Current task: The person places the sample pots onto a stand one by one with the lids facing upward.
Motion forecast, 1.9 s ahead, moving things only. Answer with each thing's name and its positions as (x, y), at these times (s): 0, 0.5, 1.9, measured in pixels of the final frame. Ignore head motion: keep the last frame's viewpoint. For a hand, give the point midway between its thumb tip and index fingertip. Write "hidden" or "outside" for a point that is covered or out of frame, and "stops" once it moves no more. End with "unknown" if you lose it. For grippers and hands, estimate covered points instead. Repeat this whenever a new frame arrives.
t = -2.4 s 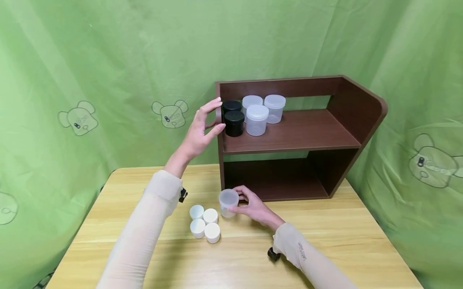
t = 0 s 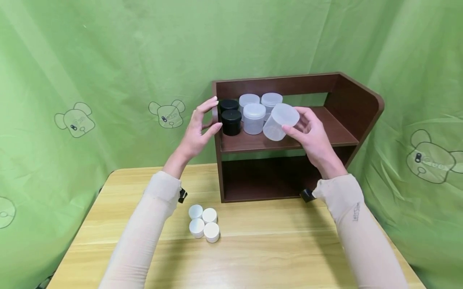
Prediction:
translucent plastic sample pot: (281, 122) (284, 113) (277, 118)

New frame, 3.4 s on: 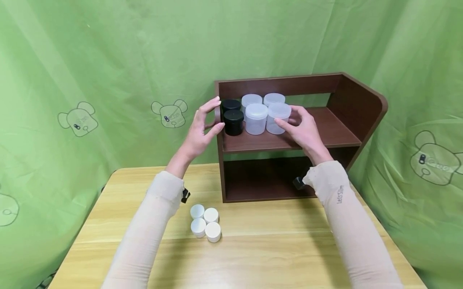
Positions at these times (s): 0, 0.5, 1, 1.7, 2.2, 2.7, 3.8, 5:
small white sample pot: (211, 216) (211, 216) (211, 216) (211, 216) (211, 216) (211, 216) (213, 215) (218, 208)
right hand: (291, 114) (297, 112) (295, 123) (245, 180) (225, 201) (221, 209) (224, 213) (229, 205)

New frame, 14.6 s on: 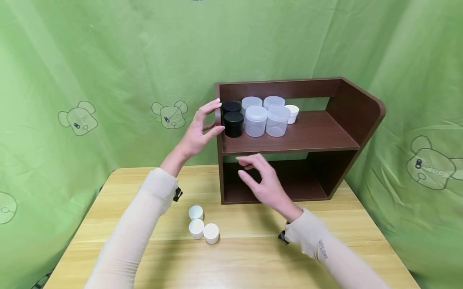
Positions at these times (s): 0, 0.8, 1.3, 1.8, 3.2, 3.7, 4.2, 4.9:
small white sample pot: (211, 234) (211, 234) (211, 234) (212, 233) (220, 212) (226, 198) (236, 182) (251, 165)
right hand: (250, 165) (222, 213) (220, 228) (219, 232) (228, 210) (233, 195) (244, 178) (259, 161)

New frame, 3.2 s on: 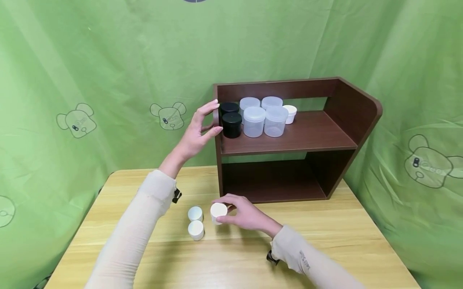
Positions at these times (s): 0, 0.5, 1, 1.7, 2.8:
small white sample pot: (218, 213) (225, 199) (234, 182) (249, 166) (284, 134)
right hand: (226, 210) (232, 196) (243, 178) (257, 161) (294, 130)

